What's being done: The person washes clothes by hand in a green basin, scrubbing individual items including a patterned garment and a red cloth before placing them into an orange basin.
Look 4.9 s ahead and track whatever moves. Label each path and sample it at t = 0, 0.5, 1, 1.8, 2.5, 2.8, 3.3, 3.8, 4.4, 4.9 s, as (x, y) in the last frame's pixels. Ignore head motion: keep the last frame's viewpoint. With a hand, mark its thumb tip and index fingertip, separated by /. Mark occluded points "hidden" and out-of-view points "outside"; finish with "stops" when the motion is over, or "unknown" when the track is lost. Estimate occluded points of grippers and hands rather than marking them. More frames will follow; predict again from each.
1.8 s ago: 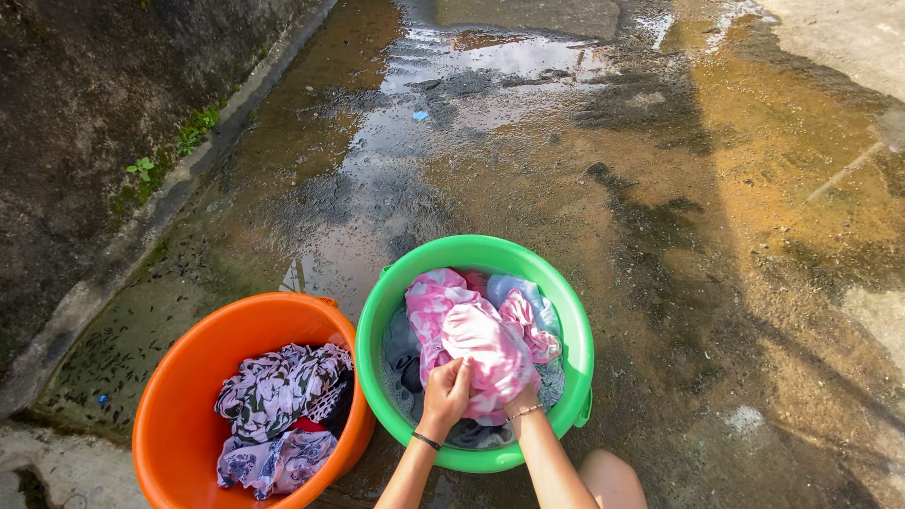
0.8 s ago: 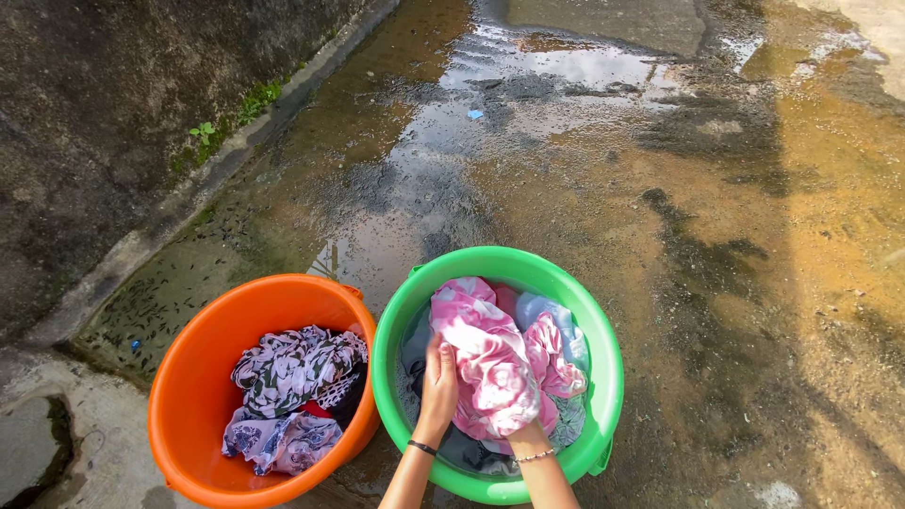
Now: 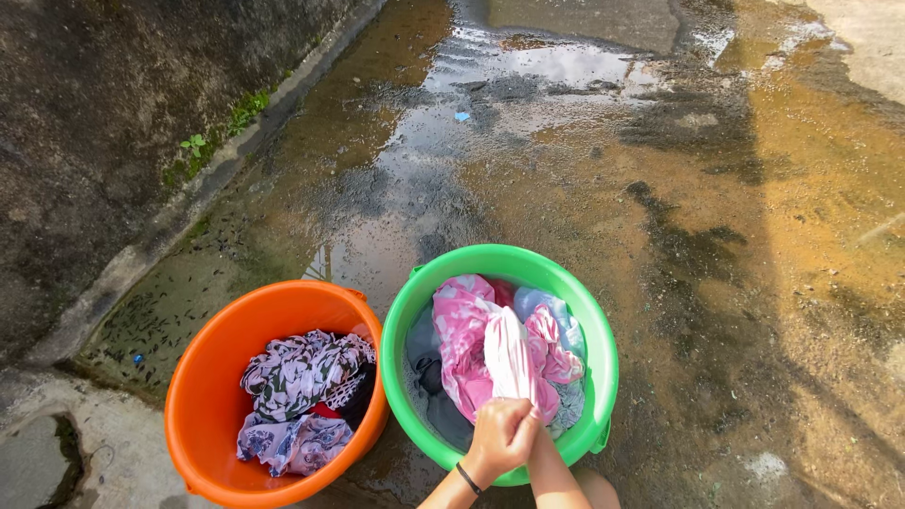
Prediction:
left hand: (529, 408)/(515, 424) (507, 380)/(499, 368) (485, 372)/(483, 371) (522, 406)/(508, 394) (485, 370)/(488, 375) (495, 376)/(489, 370) (486, 370)/(480, 375) (494, 378)/(487, 379) (456, 359)/(457, 360) (362, 292)/(390, 300)
right hand: (479, 387)/(474, 378) (515, 374)/(521, 345) (489, 370)/(497, 334) (499, 377)/(509, 359) (507, 365)/(506, 358) (504, 365)/(494, 361) (487, 372)/(487, 359) (490, 373)/(485, 354) (470, 380)/(465, 364) (579, 330)/(580, 330)

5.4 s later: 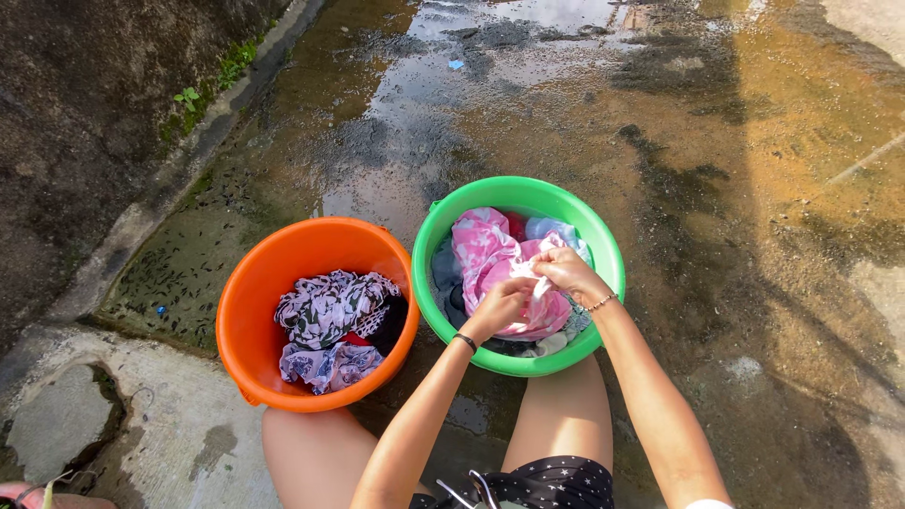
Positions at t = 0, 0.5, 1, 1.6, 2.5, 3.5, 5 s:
pink and white patterned garment: (509, 273) (514, 266) (513, 273) (482, 272) (515, 262) (505, 284) (514, 271)
left hand: (519, 292)/(534, 286) (466, 246)/(459, 203) (478, 291)/(488, 264) (486, 310)/(488, 292) (494, 249)/(496, 203) (484, 291)/(488, 273) (500, 262)/(501, 239)
right hand: (529, 268)/(530, 270) (570, 251)/(559, 239) (518, 315)/(508, 272) (502, 306)/(496, 268) (535, 260)/(537, 198) (510, 289)/(502, 259) (504, 296)/(522, 247)

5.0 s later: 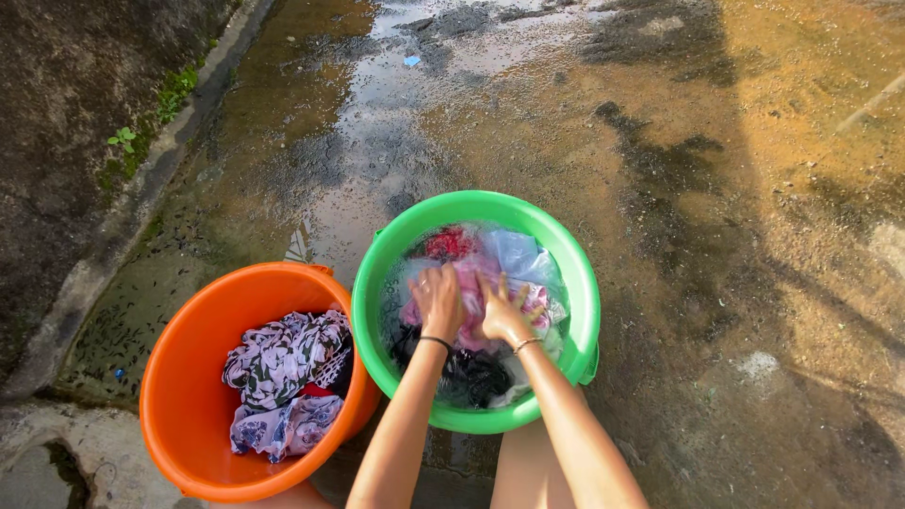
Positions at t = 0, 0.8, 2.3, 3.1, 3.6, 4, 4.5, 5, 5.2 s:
pink and white patterned garment: (474, 297) hidden (460, 275) (465, 288) (469, 298) (468, 284) (472, 294) (468, 278) (472, 286)
left hand: (455, 289)/(454, 263) (458, 340)/(457, 323) (438, 277)/(472, 266) (448, 276)/(474, 279) (478, 286)/(494, 306) (451, 274)/(482, 280) (454, 317)/(454, 312) (412, 286)/(486, 274) (454, 291)/(485, 291)
right hand: (464, 326)/(481, 267) (479, 334)/(474, 288) (455, 281)/(467, 245) (477, 232)/(456, 235) (449, 272)/(467, 258) (450, 246)/(469, 234) (464, 259)/(473, 241) (453, 238)/(471, 218) (478, 238)/(479, 217)

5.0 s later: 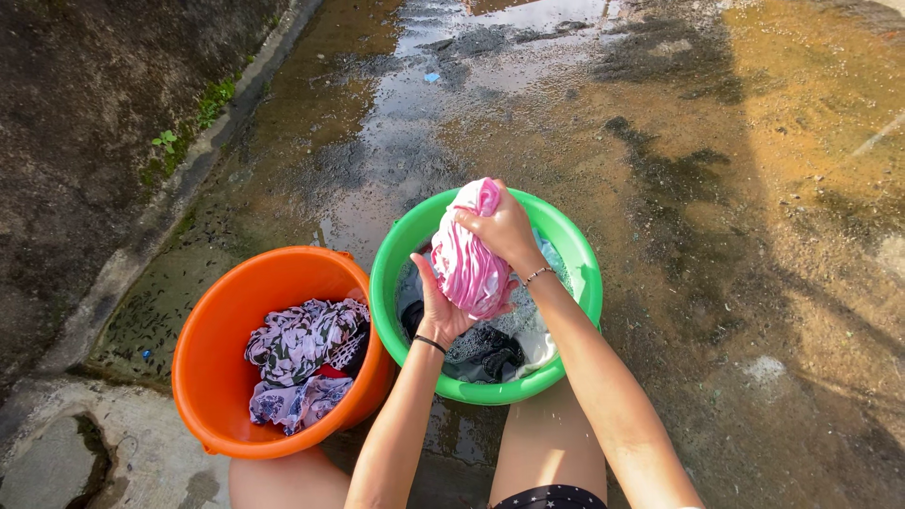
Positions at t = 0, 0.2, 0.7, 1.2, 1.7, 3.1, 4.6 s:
pink and white patterned garment: (471, 254) (474, 265) (484, 278) (468, 273) (487, 274) (300, 347) (314, 350)
red cloth with small white motifs: (434, 242) (434, 242) (434, 242) (434, 242) (434, 242) (434, 242) (467, 257)
left hand: (418, 260)/(488, 253) (457, 269)/(487, 272) (443, 285)/(492, 301) (410, 286)/(476, 283) (523, 311)/(516, 303) (331, 394)/(324, 382) (472, 309)/(461, 287)
right hand: (457, 215)/(474, 198) (480, 217)/(483, 202) (540, 236)/(499, 229) (539, 262)/(501, 225) (460, 238)/(466, 236) (351, 370)/(340, 357) (474, 276)/(483, 273)

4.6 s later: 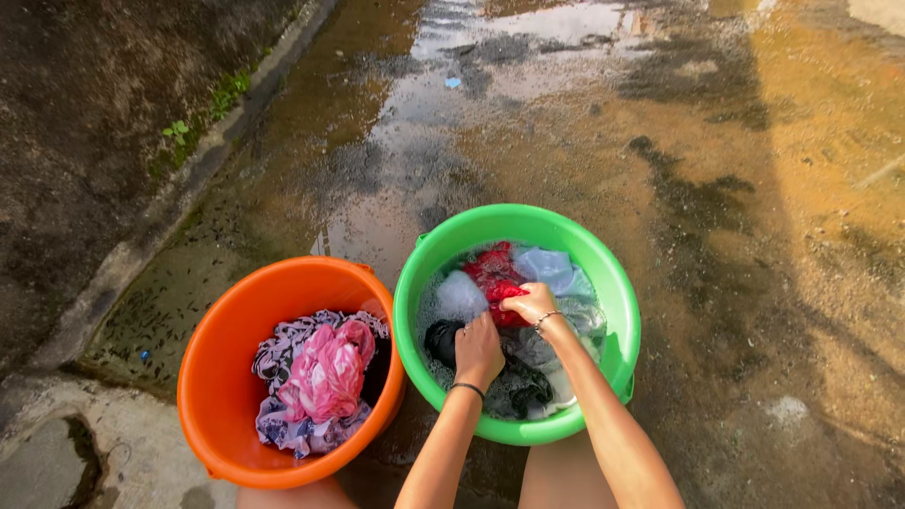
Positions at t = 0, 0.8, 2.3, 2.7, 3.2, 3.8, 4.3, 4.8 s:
red cloth with small white motifs: (496, 283) (503, 296) (512, 295) (509, 297) (509, 293) (507, 292) (524, 289) (511, 303)
left hand: (497, 338)/(487, 314) (469, 296)/(473, 301) (484, 303)/(476, 280) (485, 304)/(467, 281) (470, 298)/(462, 292) (514, 316)/(507, 311) (443, 299)/(455, 300) (464, 293)/(479, 294)
right hand: (503, 303)/(511, 300) (524, 265)/(527, 251) (494, 326)/(504, 304) (523, 281)/(525, 288) (498, 306)/(503, 309) (520, 272)/(508, 275) (579, 232)/(579, 239) (520, 303)/(525, 300)

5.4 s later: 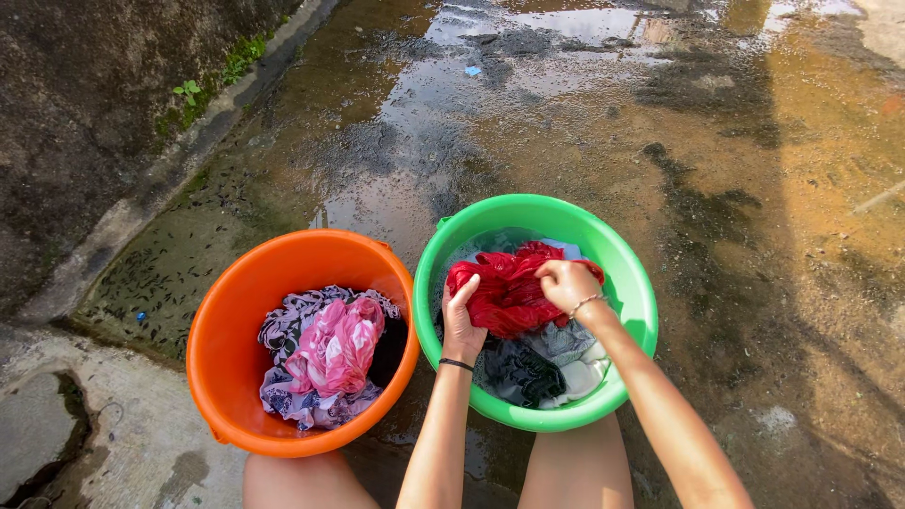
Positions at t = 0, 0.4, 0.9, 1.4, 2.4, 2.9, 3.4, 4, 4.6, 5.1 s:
red cloth with small white motifs: (518, 288) (521, 298) (516, 292) (529, 287) (536, 310) (552, 308) (544, 293) (545, 305) (554, 312) (561, 302)
left hand: (474, 279)/(469, 266) (487, 290)/(453, 273) (521, 296)/(500, 281) (458, 274)/(480, 280) (472, 278)/(479, 284) (575, 314)/(570, 300) (534, 276)/(515, 279) (595, 359)/(568, 371) (536, 297)/(522, 305) (565, 285)/(544, 282)
right hand: (546, 282)/(540, 274) (521, 294)/(531, 274) (528, 270)/(531, 268) (575, 224)/(579, 221) (564, 354)/(551, 348) (525, 276)/(515, 274) (541, 254)/(531, 250) (541, 283)/(532, 279) (551, 275)/(541, 271) (546, 277)/(537, 273)

